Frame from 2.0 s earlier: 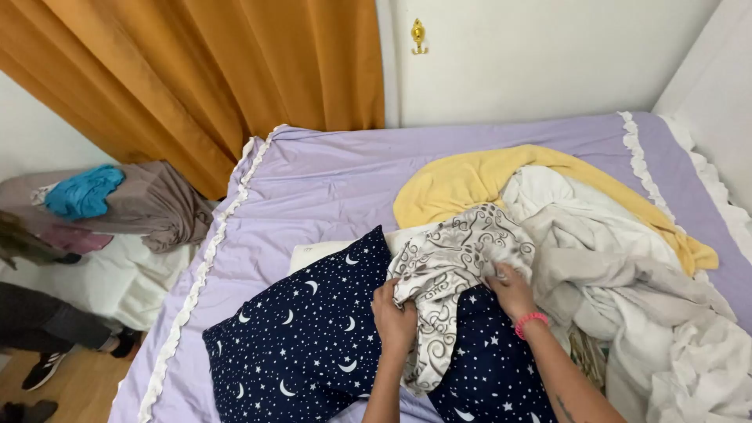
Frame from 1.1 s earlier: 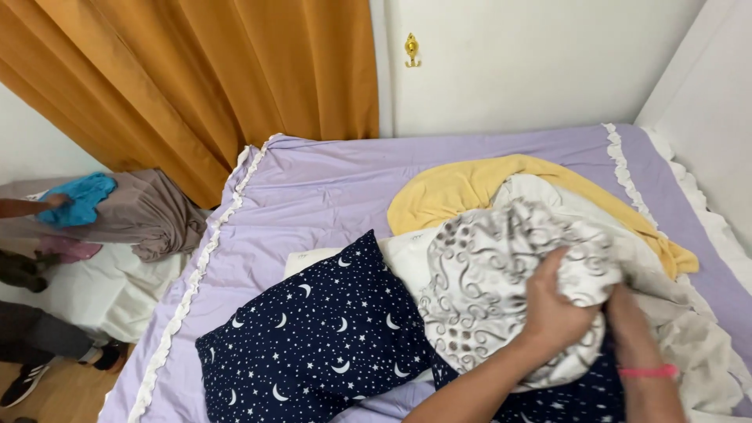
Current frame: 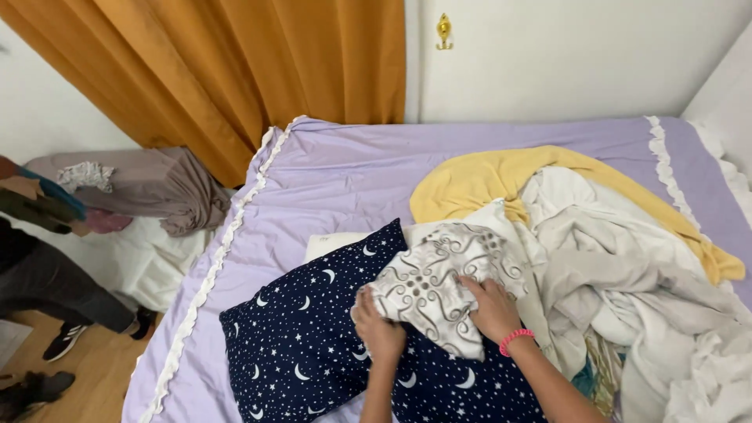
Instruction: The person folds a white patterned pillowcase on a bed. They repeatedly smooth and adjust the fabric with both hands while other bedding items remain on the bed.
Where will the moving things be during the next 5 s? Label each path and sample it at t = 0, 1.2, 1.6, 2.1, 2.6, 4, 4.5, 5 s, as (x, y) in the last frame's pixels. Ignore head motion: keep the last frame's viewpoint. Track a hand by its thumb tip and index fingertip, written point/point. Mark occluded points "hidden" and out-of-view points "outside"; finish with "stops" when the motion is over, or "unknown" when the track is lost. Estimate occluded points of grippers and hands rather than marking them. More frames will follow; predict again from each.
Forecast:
white patterned pillowcase: (441, 282) (412, 268) (407, 272) (410, 276) (413, 278) (403, 292) (514, 276) (512, 277)
navy moon-and-star pillow: (464, 382) (454, 368) (449, 373) (460, 381) (462, 386) (447, 386) (516, 381) (514, 374)
left hand: (395, 321)/(364, 288) (415, 293)/(389, 270) (405, 319)/(401, 304) (442, 341)/(424, 315) (438, 332)/(424, 306) (377, 344)/(351, 340) (454, 279)/(442, 275) (461, 305)/(457, 280)
right hand: (478, 314)/(462, 271) (438, 312)/(434, 275) (452, 312)/(442, 300) (448, 316)/(445, 304) (451, 316)/(449, 314) (460, 334)/(456, 316) (584, 329)/(592, 312) (563, 332)/(578, 297)

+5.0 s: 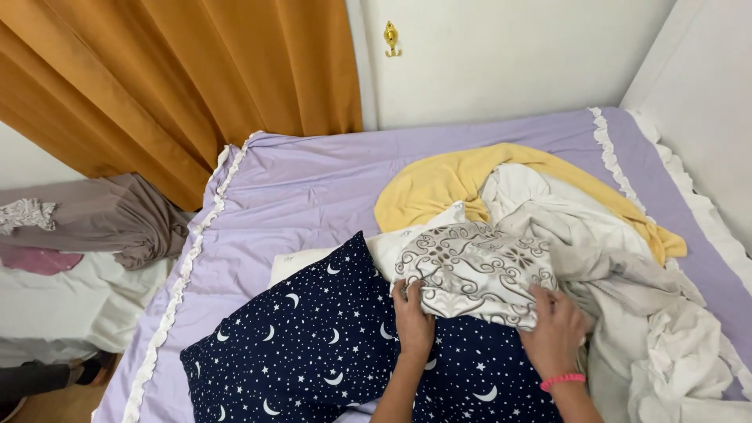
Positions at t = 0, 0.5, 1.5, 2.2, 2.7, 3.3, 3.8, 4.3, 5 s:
white patterned pillowcase: (474, 274) (478, 281) (472, 292) (476, 288) (478, 284) (507, 298) (509, 305) (508, 297) (504, 303)
navy moon-and-star pillow: (482, 370) (471, 379) (464, 393) (465, 391) (468, 390) (496, 403) (496, 409) (498, 406) (488, 409)
left hand: (427, 307)/(420, 282) (415, 321)/(410, 317) (415, 332)/(403, 319) (421, 324)/(411, 308) (414, 318)/(406, 312) (465, 323)/(442, 301) (451, 317)/(425, 301) (459, 344)/(452, 328) (456, 340)/(439, 315)
right hand: (526, 323)/(536, 288) (467, 324)/(462, 281) (449, 353)/(447, 322) (436, 337)/(430, 280) (461, 325)/(453, 305) (481, 333)/(481, 299) (479, 349)/(473, 318) (470, 320)/(480, 288) (475, 358)/(472, 337)

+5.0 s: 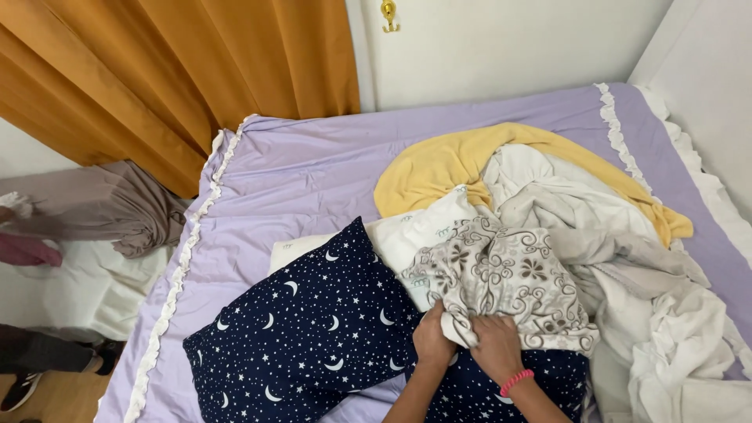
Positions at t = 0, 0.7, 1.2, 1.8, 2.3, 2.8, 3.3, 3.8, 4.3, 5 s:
white patterned pillowcase: (503, 284) (486, 288) (491, 284) (497, 288) (494, 289) (492, 288) (467, 280) (474, 283) (460, 281) (452, 287)
navy moon-and-star pillow: (488, 388) (479, 384) (482, 381) (485, 385) (481, 386) (484, 383) (471, 374) (472, 376) (474, 369) (485, 382)
left hand: (455, 322)/(438, 298) (434, 311)/(424, 306) (457, 309)/(424, 277) (449, 318)/(431, 293) (436, 317)/(410, 303) (445, 315)/(433, 293) (411, 303)/(392, 288) (435, 300)/(407, 278) (409, 303)/(398, 296) (497, 340)/(495, 312)
right hand: (475, 339)/(471, 318) (485, 340)/(473, 303) (495, 328)/(476, 299) (489, 347)/(474, 314) (478, 339)/(466, 314) (496, 330)/(478, 299) (516, 321)/(507, 290) (483, 332)/(485, 290) (543, 326)/(536, 303) (515, 333)/(523, 295)

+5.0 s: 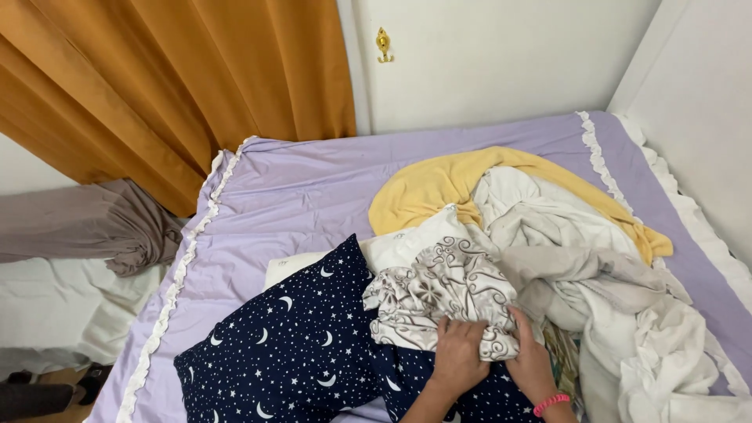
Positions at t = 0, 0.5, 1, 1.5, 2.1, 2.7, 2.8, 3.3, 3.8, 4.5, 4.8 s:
white patterned pillowcase: (444, 300) (444, 303) (448, 298) (449, 295) (443, 293) (455, 295) (457, 299) (464, 309) (474, 307) (498, 290) (492, 275)
navy moon-and-star pillow: (476, 394) (484, 399) (478, 396) (480, 390) (477, 390) (468, 387) (463, 391) (472, 399) (467, 397) (521, 386) (523, 386)
left hand: (487, 351)/(485, 324) (509, 358)/(475, 310) (501, 335)/(477, 305) (474, 323)/(474, 318) (475, 322)/(464, 300) (419, 334)/(423, 312) (397, 331)/(395, 316) (441, 358)/(428, 353) (420, 355)/(396, 326) (510, 333)/(505, 316) (531, 336)/(514, 321)
right hand: (504, 346)/(512, 308) (508, 334)/(504, 318) (517, 349)/(514, 326) (525, 351)/(513, 325) (511, 348)/(506, 322) (513, 360)/(516, 323) (516, 357)/(518, 319) (517, 347)/(499, 301) (498, 368)/(482, 329) (516, 331)/(516, 295) (524, 301)/(533, 273)

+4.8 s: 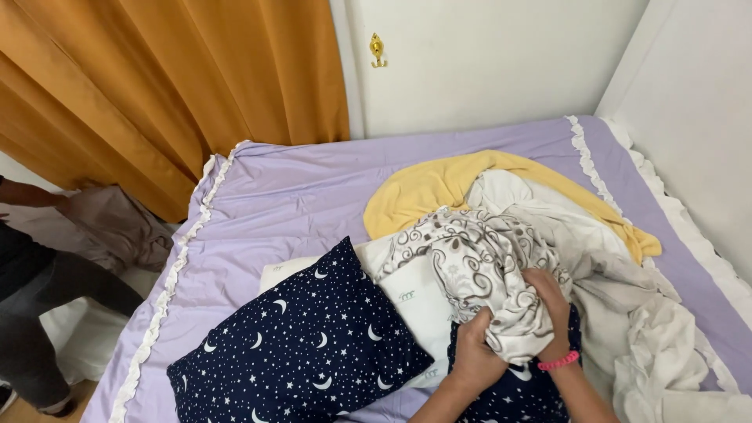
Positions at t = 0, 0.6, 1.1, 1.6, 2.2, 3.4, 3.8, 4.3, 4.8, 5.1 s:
white patterned pillowcase: (484, 276) (478, 286) (486, 286) (489, 292) (482, 292) (474, 306) (477, 299) stops
navy moon-and-star pillow: (517, 385) (479, 382) (506, 381) (504, 384) (501, 381) (486, 389) (478, 394) (485, 398) (479, 394) (478, 397)
left hand: (523, 336)/(507, 321) (442, 329)/(442, 315) (487, 341)/(484, 321) (471, 357)/(472, 343) (483, 351)/(475, 323) (425, 316)/(418, 316) (446, 364)/(442, 349) (418, 321)/(416, 313) (458, 357)/(437, 327) (429, 331)/(414, 333)
right hand: (516, 301)/(525, 274) (476, 350)/(479, 306) (503, 335)/(507, 303) (512, 327)/(524, 309) (481, 327)/(480, 302) (458, 388)/(455, 362) (466, 352)/(452, 326) (453, 378)/(449, 351) (465, 351)/(454, 314) (470, 355)/(459, 327)

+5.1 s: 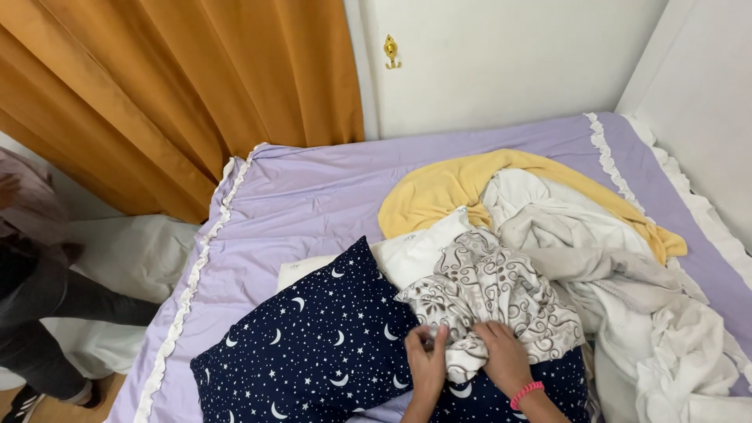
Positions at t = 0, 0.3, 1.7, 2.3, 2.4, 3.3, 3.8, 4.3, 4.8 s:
white patterned pillowcase: (493, 302) (494, 305) (476, 311) (481, 302) (478, 301) (449, 306) stops
navy moon-and-star pillow: (493, 397) (490, 399) (479, 396) (500, 396) (512, 396) (497, 390) (487, 390) stops
left hand: (444, 331)/(429, 333) (445, 319)/(434, 317) (406, 316)/(407, 313) (516, 342)/(487, 300) (528, 374)/(495, 313) (468, 340)/(472, 314) (464, 339)/(467, 315) (483, 359)/(476, 325) (485, 332)/(470, 300)
right hand: (485, 355)/(473, 327) (478, 363)/(465, 334) (518, 362)/(511, 338) (530, 345)/(508, 305) (524, 343)/(518, 295) (505, 355)/(493, 315) (486, 352)/(497, 310) (509, 337)/(517, 315) (505, 345)/(504, 324)

